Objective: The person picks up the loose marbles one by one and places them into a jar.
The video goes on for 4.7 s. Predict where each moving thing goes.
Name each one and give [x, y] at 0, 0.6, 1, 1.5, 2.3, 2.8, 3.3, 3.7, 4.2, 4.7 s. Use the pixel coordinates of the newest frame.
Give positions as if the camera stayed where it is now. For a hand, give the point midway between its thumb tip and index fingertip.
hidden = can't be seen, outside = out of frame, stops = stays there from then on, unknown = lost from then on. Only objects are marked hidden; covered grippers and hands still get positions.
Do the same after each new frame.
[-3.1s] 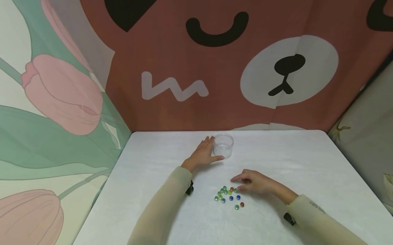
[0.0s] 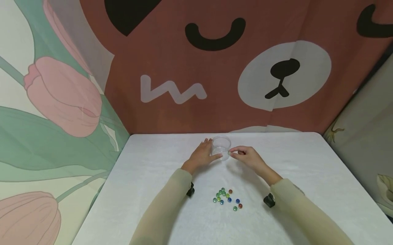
green glass marble: [230, 152] [227, 143] [225, 142] [225, 143] hidden hidden [214, 150] stops
right hand: [231, 153] [228, 143] [227, 142] [227, 143] [230, 143] [230, 155] [231, 172] [232, 183] [231, 188] [231, 190]

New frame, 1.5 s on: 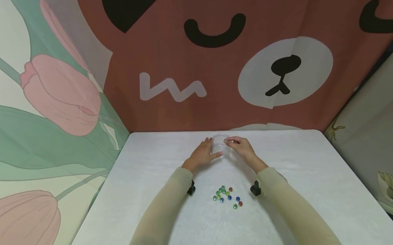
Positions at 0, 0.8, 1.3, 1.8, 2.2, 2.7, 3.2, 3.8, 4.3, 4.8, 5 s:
green glass marble: [225, 141] hidden hidden [214, 148] stops
red-orange glass marble: [230, 189] [230, 189] [230, 189] [230, 189] [230, 189] [230, 189] [230, 189] [230, 189] [230, 186] [229, 182] [228, 180]
right hand: [227, 141] [230, 141] [231, 154] [232, 170] [232, 181] [231, 186] [231, 188] [232, 190] [232, 188] [231, 182] [231, 180]

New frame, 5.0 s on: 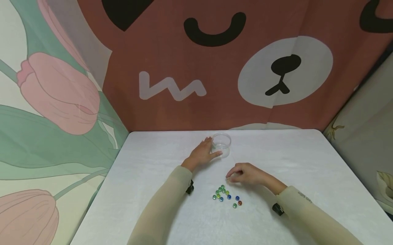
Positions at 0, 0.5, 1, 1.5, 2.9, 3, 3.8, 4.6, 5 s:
red-orange glass marble: [228, 179] [227, 170] [226, 160] [224, 154] [224, 139] [223, 139] [223, 139] hidden hidden
right hand: [230, 180] [230, 171] [228, 161] [225, 155] [225, 138] [225, 137] [225, 138] [226, 138] [226, 143]

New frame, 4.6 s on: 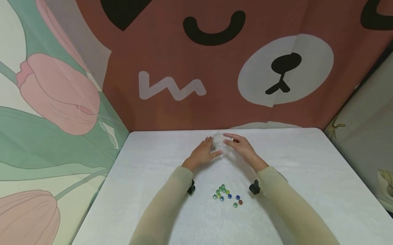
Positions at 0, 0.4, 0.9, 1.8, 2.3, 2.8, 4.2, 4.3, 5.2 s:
green glass marble: [223, 186] [223, 186] [223, 186] [223, 186] [223, 186] [223, 186] [222, 184] [222, 184] [220, 170]
right hand: [226, 137] [226, 143] [225, 153] [224, 180] [225, 187] [225, 188] [224, 186] [224, 186] [221, 172]

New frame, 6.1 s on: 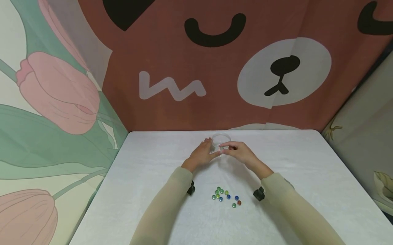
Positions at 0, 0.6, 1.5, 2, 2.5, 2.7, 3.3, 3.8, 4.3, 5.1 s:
green glass marble: [221, 148] [221, 140] hidden hidden hidden hidden hidden hidden hidden hidden
right hand: [222, 149] [222, 139] [224, 137] [226, 138] [227, 147] [228, 151] [227, 167] [232, 181] [237, 193] [238, 199]

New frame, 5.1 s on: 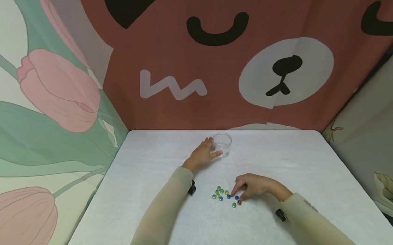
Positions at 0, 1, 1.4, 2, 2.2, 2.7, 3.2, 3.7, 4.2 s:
blue glass marble: [236, 197] [235, 187] [234, 179] [232, 171] [232, 168] [229, 155] [226, 146] [226, 140] [225, 138]
right hand: [238, 199] [237, 190] [236, 181] [234, 172] [234, 169] [231, 157] [228, 148] [227, 141] [227, 138]

